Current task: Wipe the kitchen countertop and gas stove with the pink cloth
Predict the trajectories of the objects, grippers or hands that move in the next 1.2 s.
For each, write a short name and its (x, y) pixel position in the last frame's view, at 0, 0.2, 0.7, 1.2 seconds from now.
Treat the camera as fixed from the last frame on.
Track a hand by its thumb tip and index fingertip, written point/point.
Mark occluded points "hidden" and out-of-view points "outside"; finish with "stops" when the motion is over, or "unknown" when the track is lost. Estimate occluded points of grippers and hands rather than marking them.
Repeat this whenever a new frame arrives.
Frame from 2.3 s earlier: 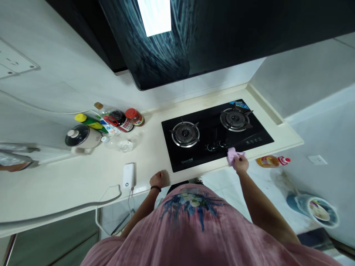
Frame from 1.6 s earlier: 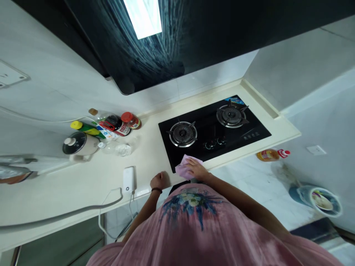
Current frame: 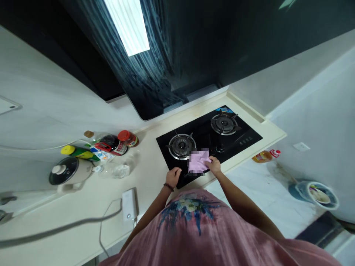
pink cloth: (199, 161) (197, 166) (184, 163) (186, 177)
left hand: (179, 170)/(182, 171) (191, 172)/(187, 156) (177, 173)/(176, 172) (178, 186)/(180, 183)
right hand: (205, 163)/(206, 161) (200, 174)/(200, 171) (193, 171)/(191, 170) (195, 181)/(191, 180)

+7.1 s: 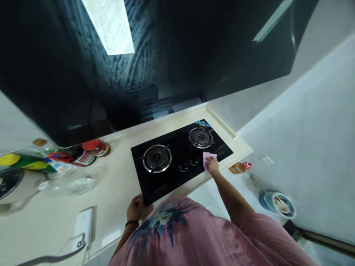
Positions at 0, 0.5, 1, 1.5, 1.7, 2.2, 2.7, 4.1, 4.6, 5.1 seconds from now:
pink cloth: (209, 159) (203, 166) (189, 177) (172, 183) (172, 183) (163, 185) (166, 182) (171, 132) (150, 144) (125, 157)
left hand: (141, 200)/(141, 197) (142, 195)/(141, 194) (143, 192)/(142, 196) (154, 189)/(154, 191) (166, 190)/(168, 187) (161, 190)/(165, 188) (165, 192)/(169, 186) (176, 138)/(178, 135) unknown
right hand: (207, 164)/(205, 159) (201, 171)/(198, 167) (185, 181)/(184, 177) (170, 192)/(168, 180) (174, 189)/(172, 178) (194, 198)/(192, 192) (199, 201)/(196, 198) unknown

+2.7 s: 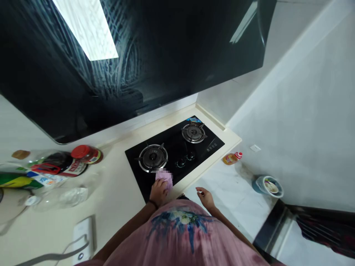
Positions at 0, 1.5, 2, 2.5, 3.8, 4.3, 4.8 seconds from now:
pink cloth: (164, 180) (164, 131) (143, 144) (119, 161) (141, 204) (160, 189) (177, 182)
left hand: (165, 189)/(167, 183) (169, 136)/(171, 133) unknown

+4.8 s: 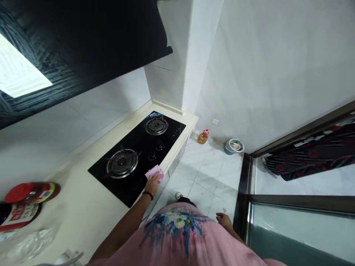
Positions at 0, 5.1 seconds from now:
pink cloth: (155, 174) (81, 195)
left hand: (156, 181)/(161, 175) (89, 194)/(86, 189)
right hand: (216, 216)/(217, 215) (202, 203)/(200, 203)

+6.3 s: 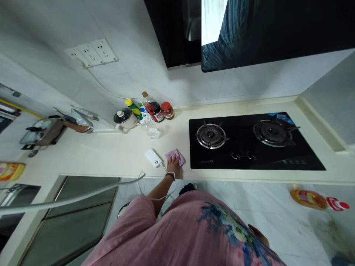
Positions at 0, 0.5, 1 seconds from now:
pink cloth: (175, 157) (179, 159) (184, 160)

